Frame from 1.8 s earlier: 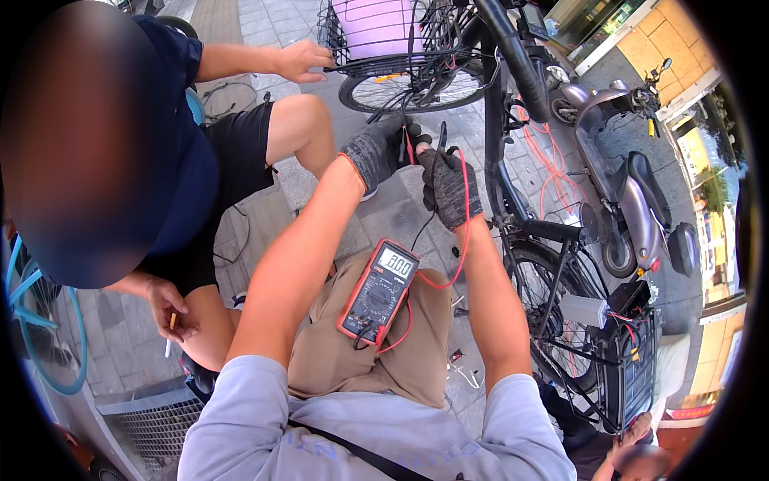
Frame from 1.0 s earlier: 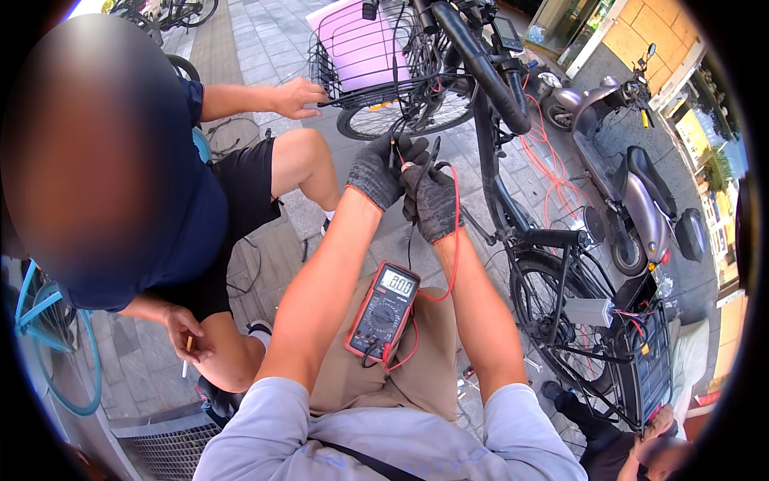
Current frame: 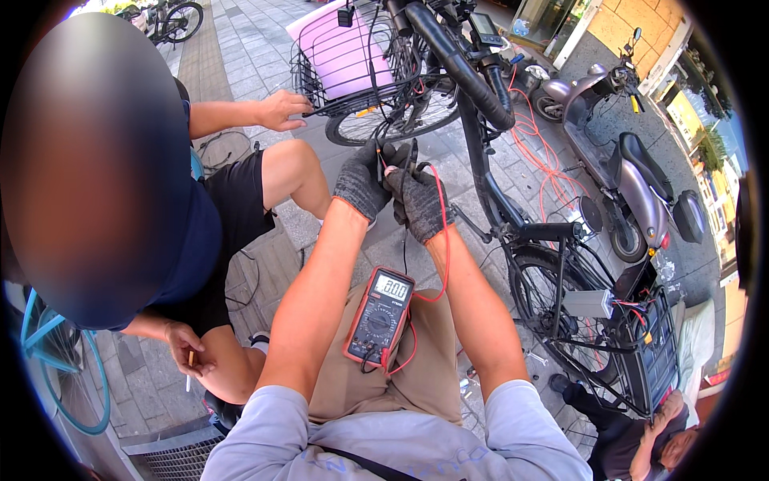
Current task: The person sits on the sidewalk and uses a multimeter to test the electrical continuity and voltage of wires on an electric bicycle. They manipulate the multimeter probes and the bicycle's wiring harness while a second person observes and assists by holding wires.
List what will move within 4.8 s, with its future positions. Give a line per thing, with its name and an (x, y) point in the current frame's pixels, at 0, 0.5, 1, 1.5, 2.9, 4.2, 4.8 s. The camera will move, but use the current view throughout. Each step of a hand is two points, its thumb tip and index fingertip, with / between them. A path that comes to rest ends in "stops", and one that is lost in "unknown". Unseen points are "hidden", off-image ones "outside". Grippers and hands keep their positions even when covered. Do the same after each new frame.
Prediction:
pair of multimeter probes with red and black leads: (408, 164) (409, 162) (432, 177) (435, 169) (409, 128) (403, 127) (401, 119)
right hand: (391, 172)/(389, 183) (391, 169)/(388, 181) (410, 173)/(412, 172) (413, 166)/(420, 172) (385, 132)/(393, 138) (380, 135)/(383, 136) (384, 132)/(386, 133)

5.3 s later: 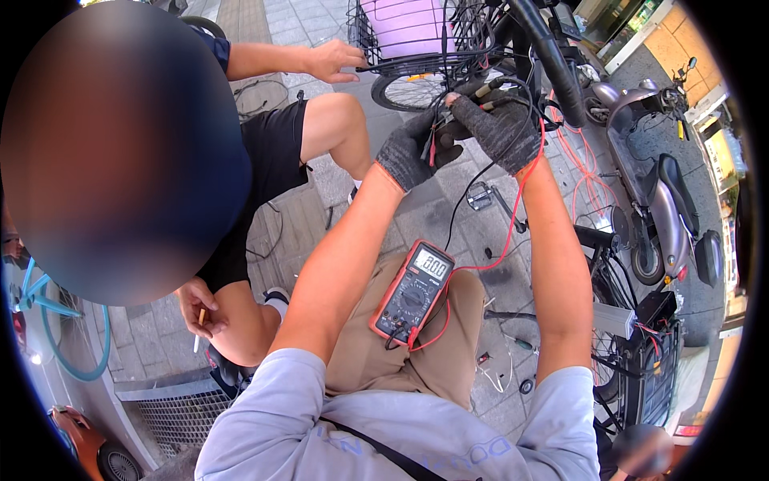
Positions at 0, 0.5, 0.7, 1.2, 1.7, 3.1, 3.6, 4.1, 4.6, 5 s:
pair of multimeter probes with red and black leads: (477, 99) (485, 108) (489, 106) (484, 102) (511, 99) (517, 276) (503, 286) (480, 331) (450, 302) (403, 289)
bicycle wiring harness with connectors: (434, 130) (431, 129) (431, 127) (428, 126) (427, 125) (435, 92) (428, 88) (430, 85) (418, 75) (414, 67)
left hand: (427, 114)/(442, 115) (425, 115)/(444, 116) (424, 113)/(443, 114) (423, 114)/(442, 116) (421, 114)/(435, 119) (422, 93)/(433, 95) (408, 87)/(422, 92) (410, 80)/(429, 86) (397, 67)/(416, 72) (403, 79)/(423, 70)
right hand: (451, 101)/(453, 106) (457, 105)/(459, 109) (460, 103)/(460, 107) (458, 98)/(460, 99) (480, 92)/(478, 104) (516, 260)/(507, 267) (494, 274)/(487, 278) (476, 315)/(470, 322) (449, 305)/(448, 303) (412, 308)/(417, 310)

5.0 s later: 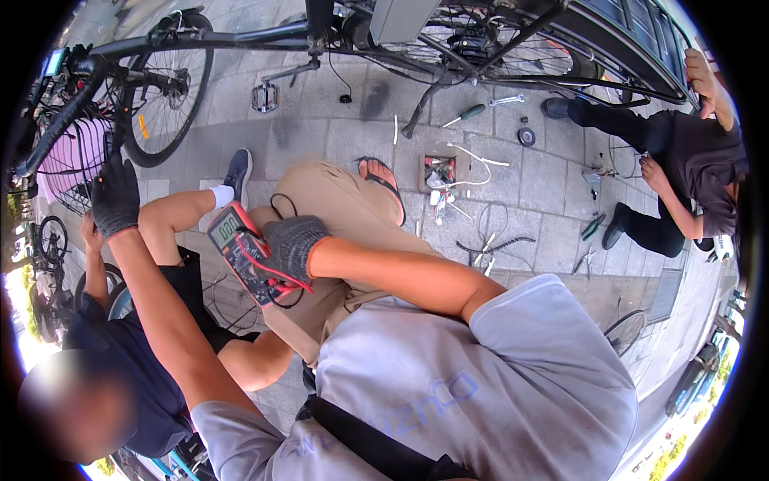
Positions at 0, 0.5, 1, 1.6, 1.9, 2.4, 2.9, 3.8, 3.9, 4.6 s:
red and black digital multimeter: (250, 255) (340, 170) (448, 164) (436, 163) (436, 163) hidden hidden hidden hidden hidden
pair of multimeter probes with red and black leads: (264, 247) (354, 159) (459, 166) (442, 161) hidden hidden hidden hidden hidden hidden
bicycle wiring harness with connectors: (108, 165) (114, 143) (107, 158) (106, 164) (112, 182) (115, 150) (111, 159) (104, 186) (103, 186) (112, 178)
short black cable with yellow connector: hidden hidden hidden hidden hidden hidden (190, 247) (151, 192) (148, 193) (125, 180)
left hand: (116, 175)/(112, 157) (111, 157)/(117, 141) (109, 177)/(110, 158) (102, 186)/(104, 178) (108, 191)/(111, 182) (114, 157)/(119, 145) (109, 167)/(115, 157) (104, 192)/(106, 189) (103, 192)/(106, 189) (109, 187)/(115, 173)
right hand: (254, 268)/(282, 249) (353, 158)/(350, 161) (459, 154)/(451, 154) (487, 81)/(481, 95) (501, 18)/(498, 24) (319, 117)/(327, 121) (193, 253)/(187, 243) (152, 183)/(150, 175) (148, 180)/(146, 173) (130, 183)/(126, 179)

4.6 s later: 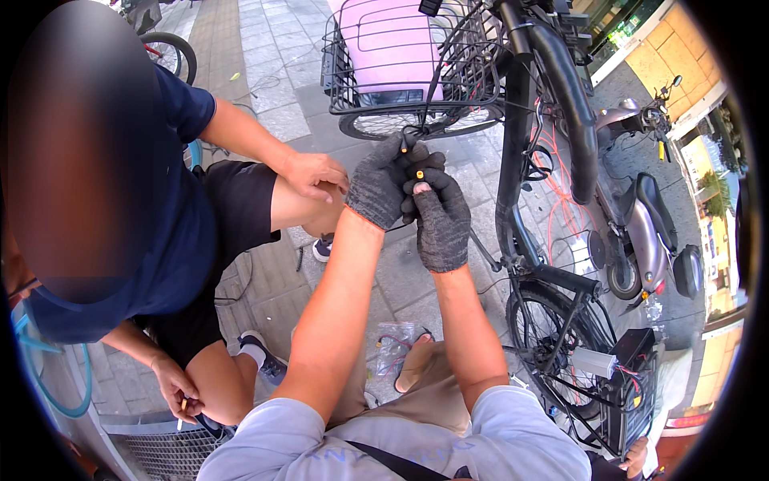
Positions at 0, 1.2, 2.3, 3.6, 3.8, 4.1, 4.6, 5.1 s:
bicycle wiring harness with connectors: (405, 141) (408, 147) (408, 147) (411, 151) (409, 152) (407, 151) (405, 152) (397, 158)
left hand: (392, 136)/(413, 146) (392, 142)/(417, 160) (395, 142)/(418, 152) (400, 148)/(415, 157) (398, 150)/(412, 158) (398, 152)/(412, 160) (393, 151)/(410, 160) (394, 188)/(396, 175)
right hand: (421, 189)/(420, 177) (413, 191)/(411, 182) (413, 177)/(408, 168) (411, 183)/(408, 175) (410, 185)/(407, 175) (407, 186)/(404, 177) stops

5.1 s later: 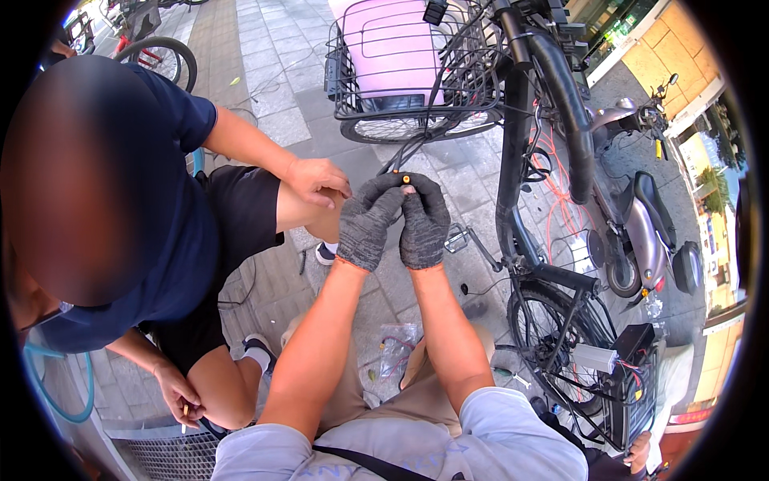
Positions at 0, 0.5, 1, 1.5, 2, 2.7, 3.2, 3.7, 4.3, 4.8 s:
short black cable with yellow connector: (406, 180) (402, 182) (396, 186) (403, 190) (385, 217) (367, 248) (364, 262) (363, 272) (360, 279) (360, 280)
left hand: (396, 191)/(398, 178) (398, 192)/(397, 178) (391, 193)/(393, 179) (393, 193)/(395, 180) (379, 218)/(384, 208) (354, 239)/(385, 239) (349, 257)/(369, 250) (348, 268)/(362, 261) (341, 274)/(358, 263) (340, 269)/(357, 260)
right hand: (405, 191)/(407, 179) (408, 197)/(407, 181) (403, 191)/(401, 184) (408, 195)/(407, 186) (394, 221)/(394, 211) (377, 259)/(378, 249) (382, 280)/(382, 269) (396, 297)/(397, 284) (514, 368)/(520, 360) (517, 398)/(514, 392)

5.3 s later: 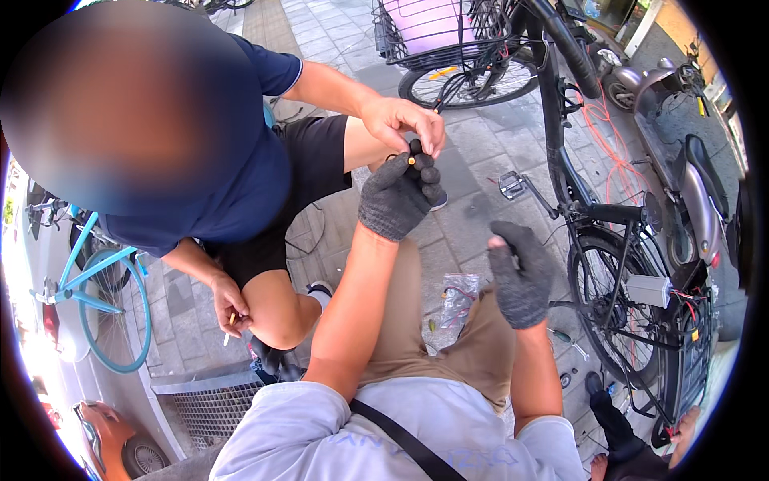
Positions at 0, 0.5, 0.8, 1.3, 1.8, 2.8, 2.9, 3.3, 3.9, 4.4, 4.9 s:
right hand: (497, 243)/(499, 230) (424, 237)/(422, 224) (452, 371)/(431, 353) (512, 385)/(461, 400) (518, 352)/(477, 358) (421, 190)/(429, 164) (422, 190)/(429, 164) (420, 189)/(428, 165) (419, 189)/(428, 166) (426, 204)/(434, 200) (462, 229)/(472, 230)

